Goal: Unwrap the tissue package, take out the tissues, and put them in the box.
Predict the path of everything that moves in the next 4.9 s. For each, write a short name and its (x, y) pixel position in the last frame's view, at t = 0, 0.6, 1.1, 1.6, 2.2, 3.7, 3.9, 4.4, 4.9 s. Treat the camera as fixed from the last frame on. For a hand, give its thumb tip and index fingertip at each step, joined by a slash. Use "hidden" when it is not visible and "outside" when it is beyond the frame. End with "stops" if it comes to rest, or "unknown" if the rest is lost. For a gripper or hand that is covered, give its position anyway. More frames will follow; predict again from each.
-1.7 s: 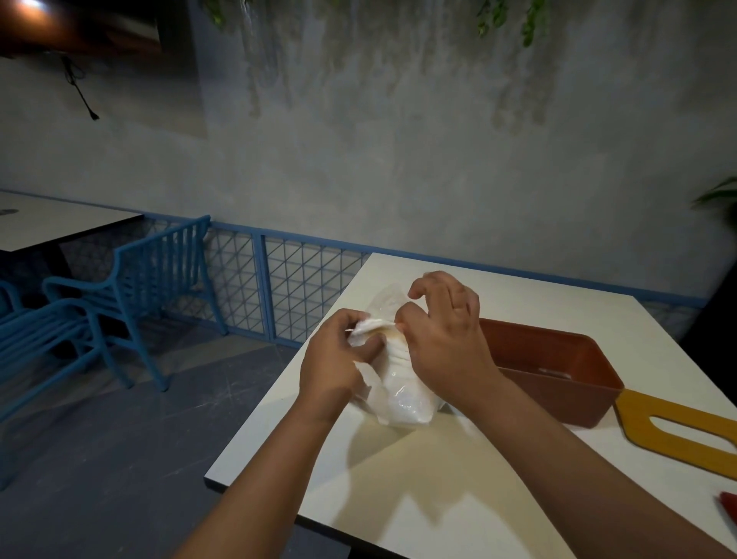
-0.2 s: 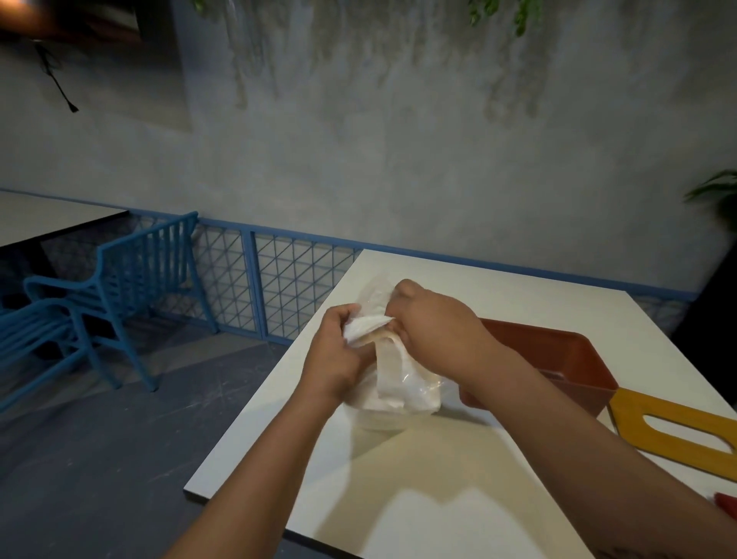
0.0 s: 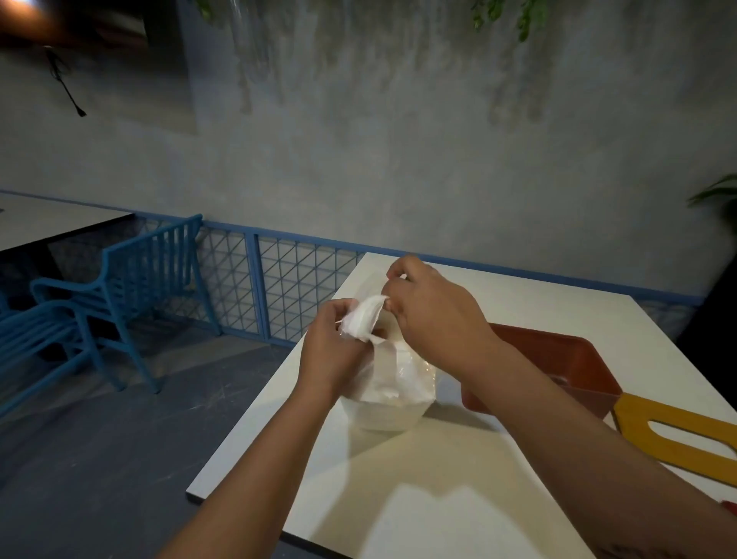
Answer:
clear plastic tissue package: (389, 380) (390, 377) (405, 381) (372, 371) (361, 368) stops
stack of white tissues: (367, 320) (386, 271) (514, 277) (665, 425) (675, 471) (612, 496) (621, 503) (617, 485) (577, 342)
left hand: (374, 333)/(358, 303) (373, 321)/(361, 306) (388, 361)/(376, 359) (386, 440)/(398, 426) (627, 455)/(560, 442) (545, 506)/(534, 459) (551, 507)/(547, 467) (561, 468)/(537, 438) (515, 326)/(502, 317)
right hand: (386, 295)/(377, 278) (419, 203)/(415, 208) (644, 209)/(618, 226) outside outside (674, 524)/(660, 474) (673, 525)/(678, 489) (670, 500)/(660, 469) (620, 339)/(621, 325)

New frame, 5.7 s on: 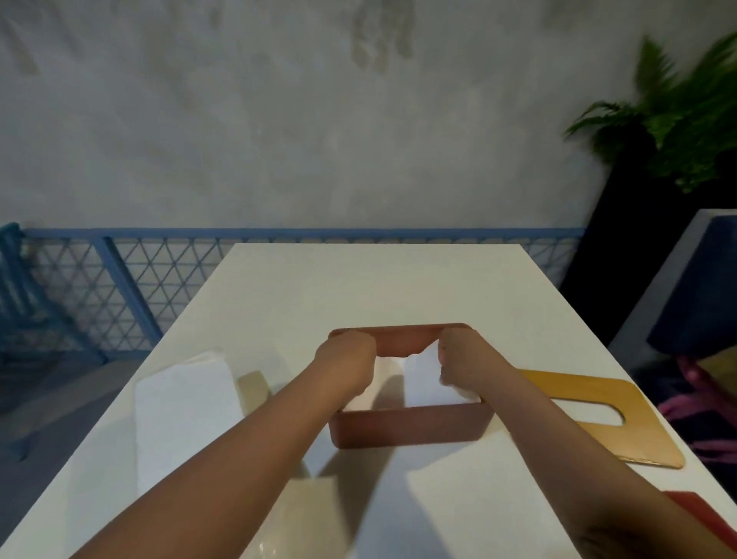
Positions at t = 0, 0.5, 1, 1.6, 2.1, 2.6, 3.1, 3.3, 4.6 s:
clear plastic tissue package: (188, 415) (188, 415) (188, 415) (188, 415) (188, 415) (188, 415) (219, 405) (219, 401) (213, 409)
left hand: (352, 378)/(355, 365) (355, 368)/(360, 376) (377, 363)/(383, 363) (308, 470)/(315, 436) outside (206, 543)/(169, 488) (159, 513)/(183, 470) (182, 517)/(183, 470) (186, 542)/(115, 484)
right hand: (445, 366)/(443, 361) (451, 354)/(447, 368) (440, 357)/(437, 367) (410, 471)/(398, 453) outside (252, 552)/(221, 538) (227, 532)/(223, 522) (225, 531)/(220, 525) outside

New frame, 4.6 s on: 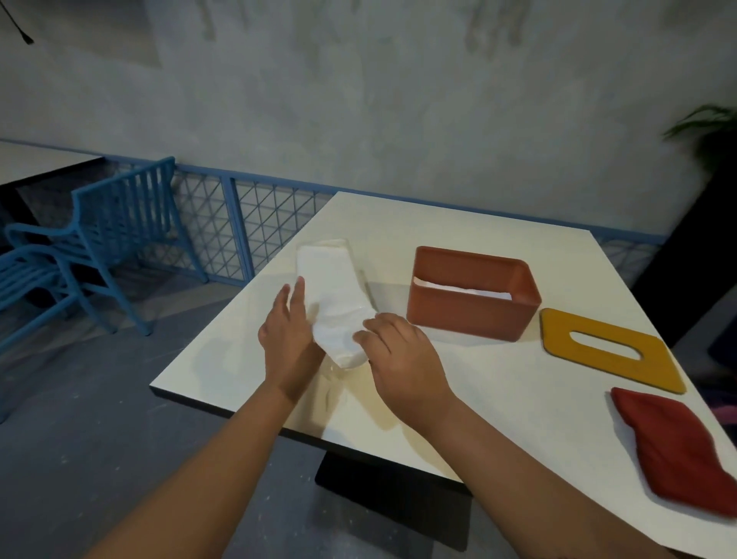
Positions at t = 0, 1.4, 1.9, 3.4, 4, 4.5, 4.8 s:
stack of white tissues: (342, 323) (510, 398) (501, 394) (488, 258) (468, 290) (466, 297) (472, 295)
left hand: (334, 315)/(299, 279) (474, 383)/(454, 359) (472, 393)/(448, 364) (442, 253)/(433, 212) (431, 267)/(435, 263) (433, 264)/(439, 265) (443, 266)/(447, 266)
right hand: (378, 349)/(358, 339) (595, 412)/(598, 392) (578, 413)/(583, 385) (538, 262)/(565, 236) (509, 278)/(509, 267) (509, 283)/(504, 283) (520, 276)/(512, 275)

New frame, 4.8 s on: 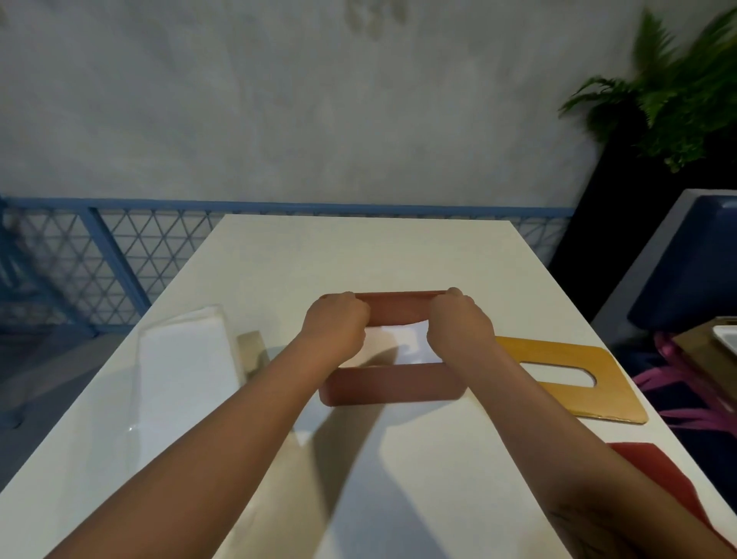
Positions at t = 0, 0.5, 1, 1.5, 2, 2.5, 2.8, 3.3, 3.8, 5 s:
clear plastic tissue package: (187, 375) (187, 375) (187, 375) (187, 375) (187, 375) (208, 365) (210, 365) (211, 362) (211, 361) (192, 377)
stack of white tissues: hidden hidden hidden hidden hidden hidden hidden (181, 451) (188, 446) (373, 499)
left hand: (355, 320)/(360, 316) (402, 348)/(399, 337) (353, 532)/(343, 521) outside/(189, 535) (193, 499)/(149, 422) (184, 486)/(165, 413) (183, 477)/(164, 411) (179, 468)/(157, 408) (175, 483)/(163, 424) (325, 531)/(295, 513)
right hand: (450, 320)/(440, 317) (466, 354)/(455, 330) (435, 516)/(409, 474) (303, 538)/(272, 506) (209, 485)/(177, 447) (224, 480)/(216, 462) (225, 474)/(215, 472) (218, 459)/(213, 481) (221, 479)/(216, 461) (469, 511)/(452, 484)

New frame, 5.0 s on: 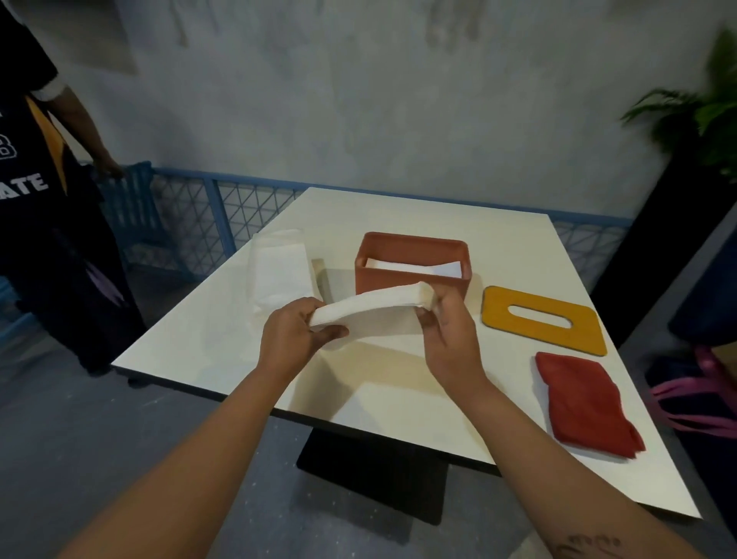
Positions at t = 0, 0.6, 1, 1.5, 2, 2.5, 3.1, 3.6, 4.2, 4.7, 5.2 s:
stack of white tissues: (372, 304) (428, 355) (435, 365) (434, 362) (434, 358) (427, 274) (416, 244) (413, 266) (412, 268) (411, 274) (411, 275)
left hand: (344, 328)/(330, 316) (391, 338)/(371, 324) (413, 365)/(387, 334) (402, 364)/(389, 337) (404, 353)/(385, 331) (379, 269)/(366, 245) (383, 233)/(382, 218) (376, 252)/(382, 246) (384, 253)/(386, 241) (389, 276)/(388, 272) (389, 276)/(388, 273)
right hand: (418, 305)/(413, 293) (490, 354)/(490, 343) (484, 376)/(493, 346) (479, 367)/(489, 340) (484, 364)/(486, 334) (477, 281)/(489, 264) (456, 240)/(460, 227) (449, 258)/(451, 253) (444, 252)/(439, 245) (422, 278)/(427, 270) (421, 285)/(424, 273)

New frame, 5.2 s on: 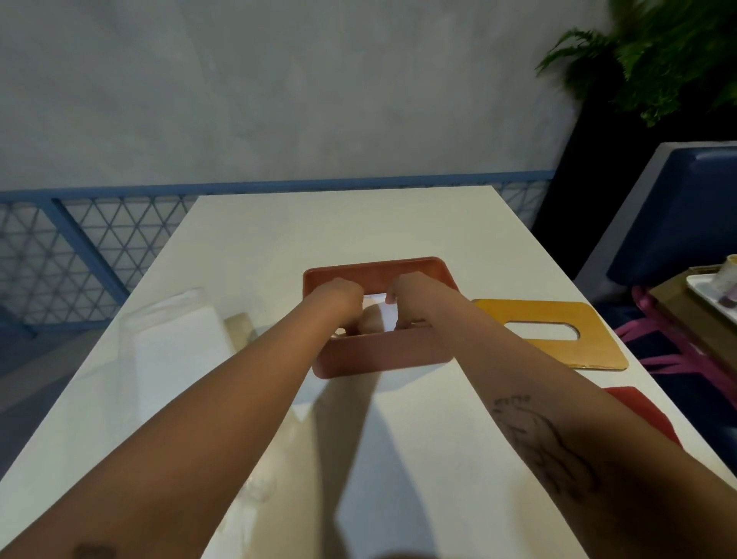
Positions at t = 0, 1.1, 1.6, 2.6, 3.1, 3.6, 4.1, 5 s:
clear plastic tissue package: (179, 357) (179, 357) (179, 357) (195, 356) (187, 356) (179, 366) (173, 378) (163, 387)
stack of white tissues: hidden hidden hidden hidden hidden hidden (186, 444) (176, 473)
left hand: (352, 328)/(348, 319) (374, 454)/(374, 433) outside/(259, 532) (173, 469)/(171, 446) (183, 467)/(158, 429) (192, 459)/(167, 429) (222, 479)/(175, 425) (189, 462)/(167, 419)
right hand: (398, 331)/(395, 307) (437, 428)/(417, 418) (338, 498)/(324, 493) (197, 449)/(192, 417) (211, 443)/(208, 444) (211, 433)/(205, 426) (215, 448)/(214, 445) (210, 487)/(213, 464)

